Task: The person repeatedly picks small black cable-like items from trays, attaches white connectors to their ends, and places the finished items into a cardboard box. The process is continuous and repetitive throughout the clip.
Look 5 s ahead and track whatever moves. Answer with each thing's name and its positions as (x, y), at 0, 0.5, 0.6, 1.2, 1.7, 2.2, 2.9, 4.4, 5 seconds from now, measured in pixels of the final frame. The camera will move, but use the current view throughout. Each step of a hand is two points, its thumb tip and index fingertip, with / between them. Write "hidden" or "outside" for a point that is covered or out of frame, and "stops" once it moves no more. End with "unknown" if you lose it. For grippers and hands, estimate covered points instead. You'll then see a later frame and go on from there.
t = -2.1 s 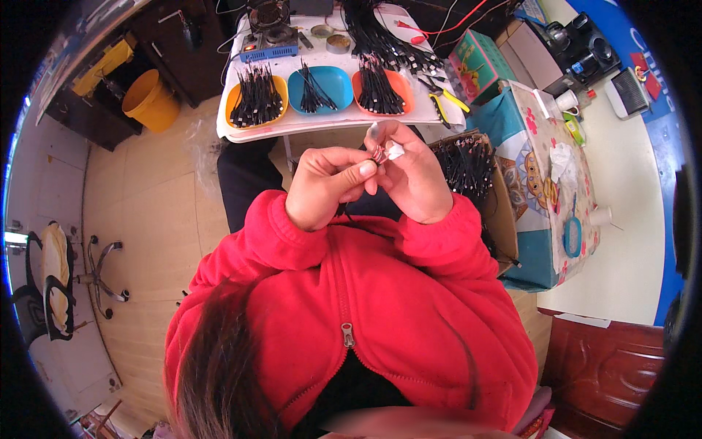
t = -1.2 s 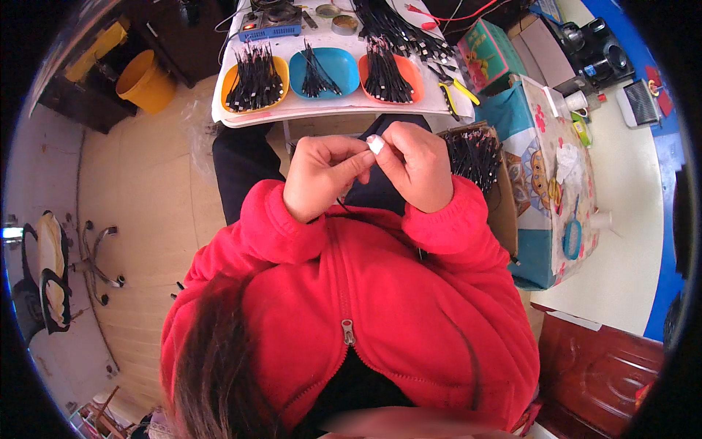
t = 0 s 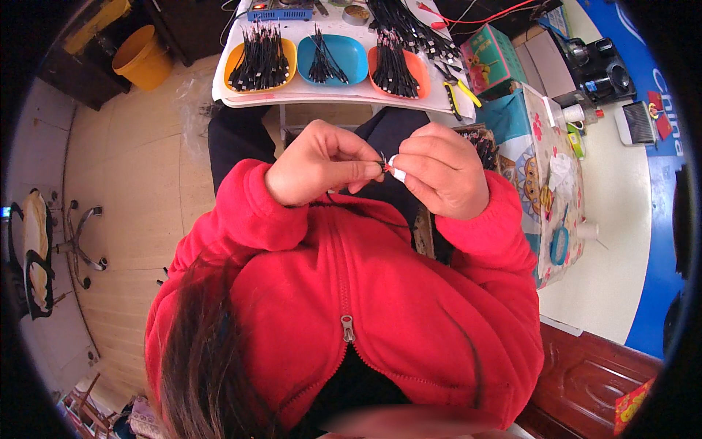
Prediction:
black multi-head cable bundle: (351, 198) (373, 170) (373, 168) (377, 175) (370, 178) (353, 222) (371, 177) (355, 105) (309, 52)
left hand: (373, 171)/(377, 175) (365, 172)/(373, 162) (367, 172)/(372, 165) (374, 178)/(379, 175) (368, 175)/(372, 179) (357, 179)/(370, 179) (362, 177)/(368, 174) (354, 106)/(365, 101) (366, 0)/outside
right hand: (404, 172)/(400, 158) (399, 174)/(400, 159) (404, 174)/(406, 159) (404, 176)/(409, 166) (395, 176)/(399, 165) (409, 173)/(414, 150) (397, 179)/(393, 166) (379, 105)/(383, 98) (345, 93)/(339, 91)

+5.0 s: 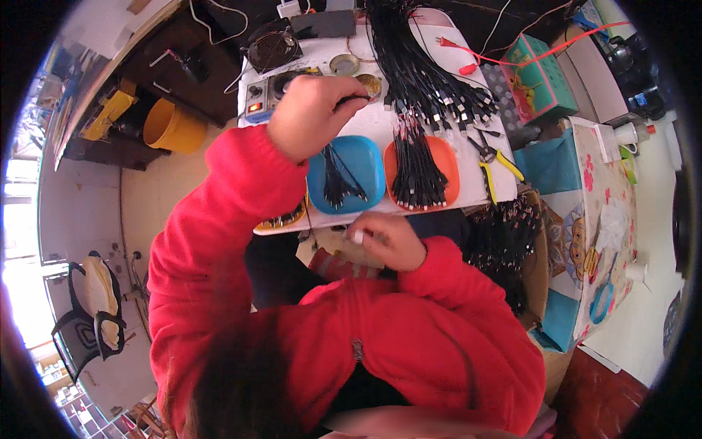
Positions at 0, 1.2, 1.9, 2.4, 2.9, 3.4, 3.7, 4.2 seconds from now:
black multi-head cable bundle: (307, 209) (308, 224) (306, 217) (309, 212) (309, 213) (265, 200) (292, 224) (329, 294)
left hand: (359, 106)/(361, 96) (357, 88)/(358, 86) (275, 89)/(277, 86) (277, 87)/(279, 86) (275, 87)/(279, 85) (250, 118)/(249, 112) (296, 229)/(296, 219) (314, 267)/(326, 262)
right hand: (357, 238)/(351, 233) (373, 102)/(376, 85) (405, 237)/(398, 223) (379, 255)/(369, 242) (380, 254)/(369, 242) (460, 199)/(458, 186) (463, 151)/(460, 142) (451, 211)/(452, 190)

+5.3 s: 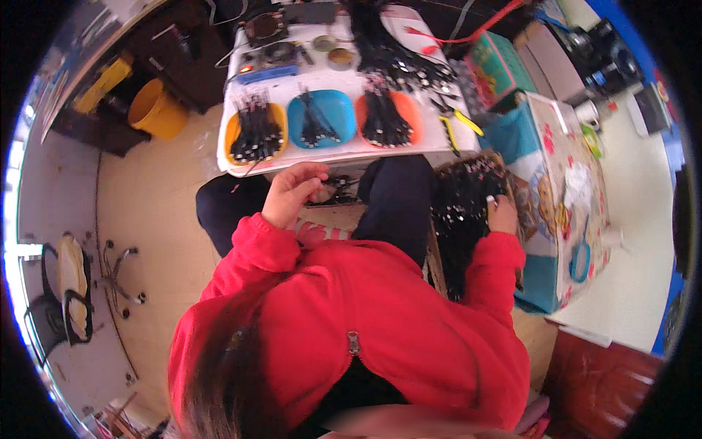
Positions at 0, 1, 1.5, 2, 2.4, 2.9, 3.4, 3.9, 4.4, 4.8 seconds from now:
short black cable: (250, 172) (254, 168) (290, 180) (300, 187) (277, 173) (278, 183) (304, 185) (322, 196) (335, 190) (336, 176)
short black cable: hidden hidden hidden hidden (316, 114) (314, 110) (312, 170) (324, 193) (335, 190) hidden
left hand: (317, 183)/(324, 169) (252, 180)/(253, 176) (284, 185)/(292, 182) (294, 193)/(298, 189) (274, 167)/(280, 162) (271, 157)/(278, 152) (294, 151)/(303, 144) (320, 181)/(326, 175) (330, 191)/(341, 191) (333, 179)/(342, 182)
right hand: (491, 197)/(495, 196) (266, 170)/(270, 161) (301, 177)/(304, 168) (302, 175)/(296, 175) (321, 117)/(329, 113) (322, 115)/(329, 114) (315, 181)/(323, 178) (332, 177)/(334, 167) (344, 177)/(339, 176) (387, 117)/(389, 115)

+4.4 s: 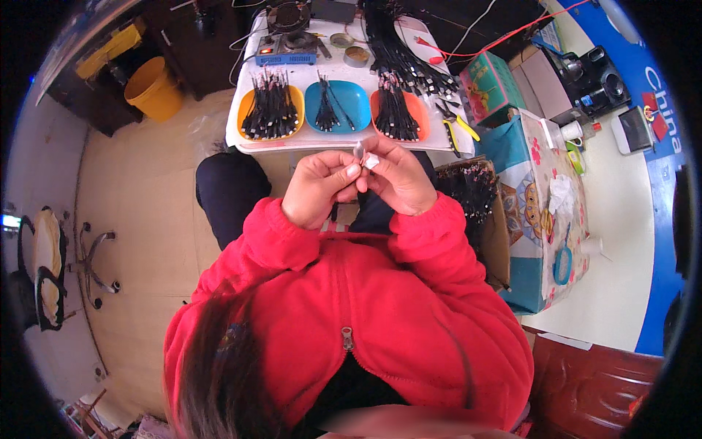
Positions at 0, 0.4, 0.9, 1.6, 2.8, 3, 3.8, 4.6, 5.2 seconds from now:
short black cable: (360, 167) (353, 159) (348, 150) (351, 176) (371, 169) (370, 172) (349, 148) (357, 173) (354, 174)
short black cable: hidden hidden (407, 101) (359, 163) (371, 169) hidden hidden hidden hidden
long black USB cable: hidden hidden hidden hidden hidden hidden (421, 56) (376, 128) (370, 165)
left hand: (354, 167)/(365, 169) (351, 161)/(359, 165) (345, 151)/(354, 154) (351, 145)/(364, 135) (366, 172)/(376, 179) (365, 173)/(372, 179) (350, 144)/(358, 153) (357, 164)/(368, 172) (352, 166)/(365, 162)
right hand: (371, 154)/(365, 153) (399, 114)/(399, 112) (411, 101)/(414, 99) (363, 175)/(367, 172) (384, 159)/(378, 154) (376, 158)/(362, 153) (425, 64)/(429, 68) (424, 202)/(421, 194) (388, 171)/(394, 165)

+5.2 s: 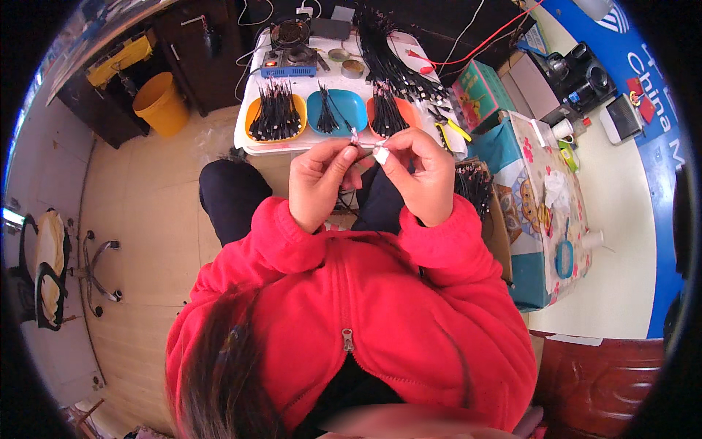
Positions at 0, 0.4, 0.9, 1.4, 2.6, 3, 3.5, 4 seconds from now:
short black cable: (352, 159) (370, 163) (376, 166) (375, 172) (382, 186) (379, 194) (370, 184) (376, 197)
long black USB cable: (366, 149) (351, 210) (350, 218) (352, 227) hidden hidden (342, 223) (370, 241)
left hand: (350, 151)/(362, 148) (363, 163)/(375, 168) (369, 171)/(380, 173) (369, 175)/(379, 182) (375, 191)/(383, 199) (372, 198)/(382, 204) (367, 186)/(373, 195) (370, 198)/(376, 207)
right hand: (382, 154)/(387, 148) (382, 154)/(381, 153) (385, 165)/(389, 159) (387, 169)/(383, 167) (389, 176)/(369, 161) (385, 184)/(372, 163) (381, 173)/(384, 182) (400, 201)/(400, 179)

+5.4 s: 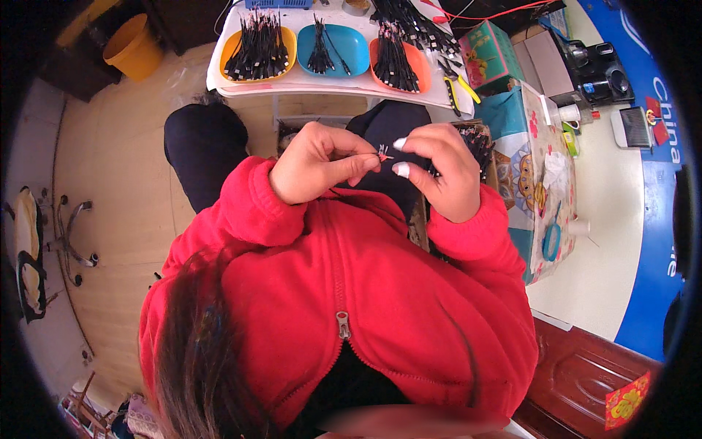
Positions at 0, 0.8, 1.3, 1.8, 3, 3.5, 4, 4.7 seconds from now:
short black cable: (377, 158) (378, 169) (373, 164) (368, 160) (374, 169) (380, 186) (382, 190) (374, 135)
left hand: (371, 163)/(374, 170) (374, 171)/(379, 177) (365, 163)/(375, 162) (359, 160)/(370, 161) (369, 169)/(376, 169) (370, 178)/(376, 192) (372, 189)/(384, 187) (366, 141)/(374, 134)
right hand: (401, 167)/(404, 148) (397, 173)/(399, 164) (406, 159)/(407, 137) (397, 156)/(391, 151) (394, 173)/(398, 163) (397, 187)/(401, 177) (397, 194)/(401, 183) (376, 147)/(370, 124)

